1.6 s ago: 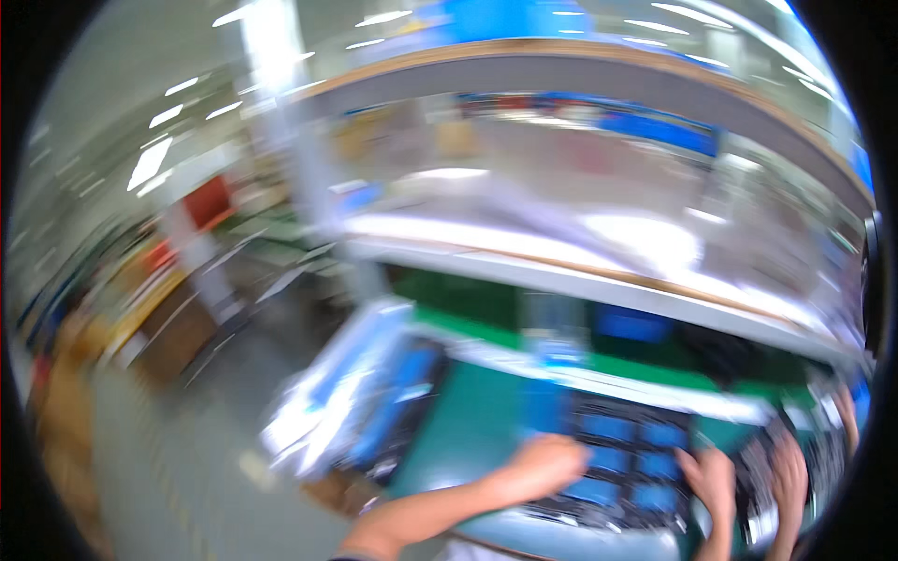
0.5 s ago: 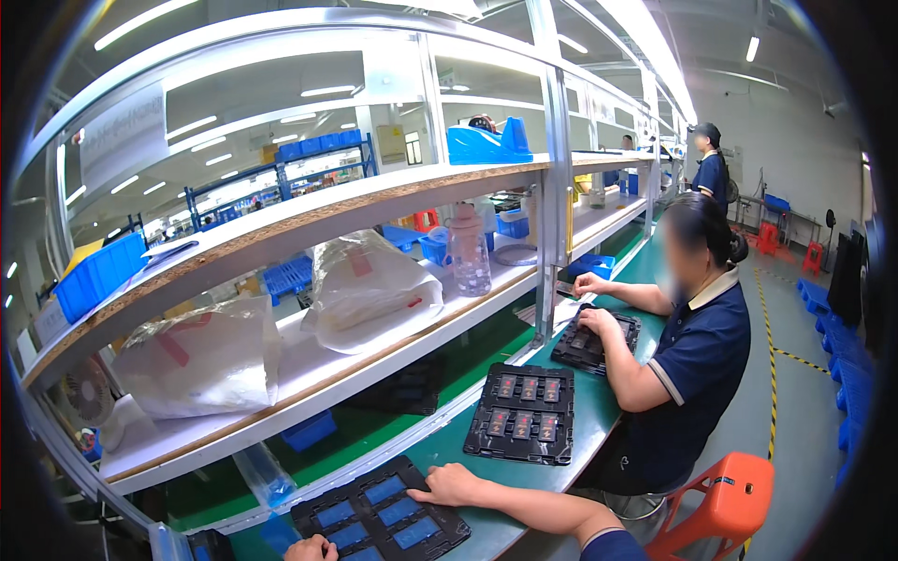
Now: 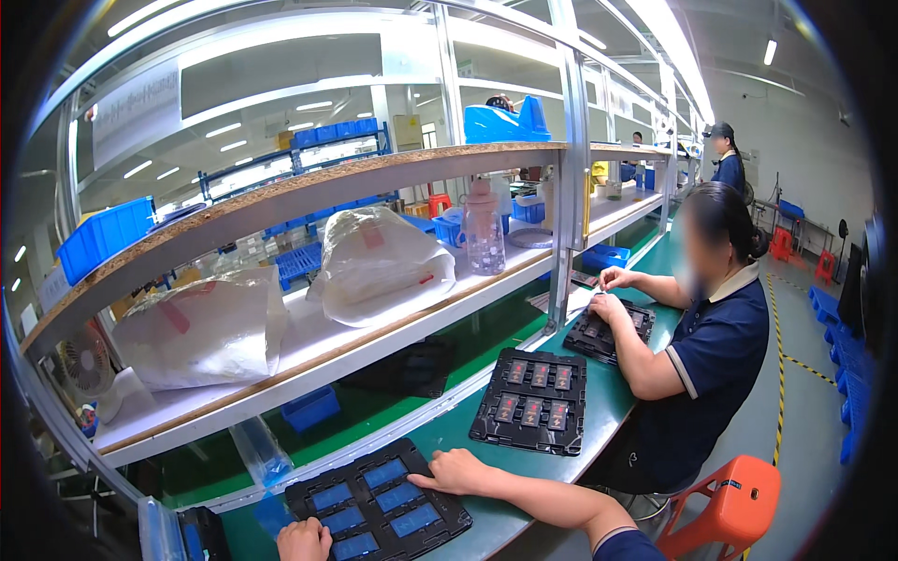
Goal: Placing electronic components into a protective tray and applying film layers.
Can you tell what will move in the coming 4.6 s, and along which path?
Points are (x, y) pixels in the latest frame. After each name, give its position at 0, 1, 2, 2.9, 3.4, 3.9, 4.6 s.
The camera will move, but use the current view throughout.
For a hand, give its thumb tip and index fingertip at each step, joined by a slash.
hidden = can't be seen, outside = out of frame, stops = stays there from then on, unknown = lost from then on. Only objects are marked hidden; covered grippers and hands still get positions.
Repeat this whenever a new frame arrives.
right hand: (411, 481)/(446, 475) (408, 482)/(443, 476) (409, 481)/(444, 475) (416, 480)/(451, 472) (416, 479)/(451, 472) (438, 458)/(464, 456) (460, 443)/(470, 435)

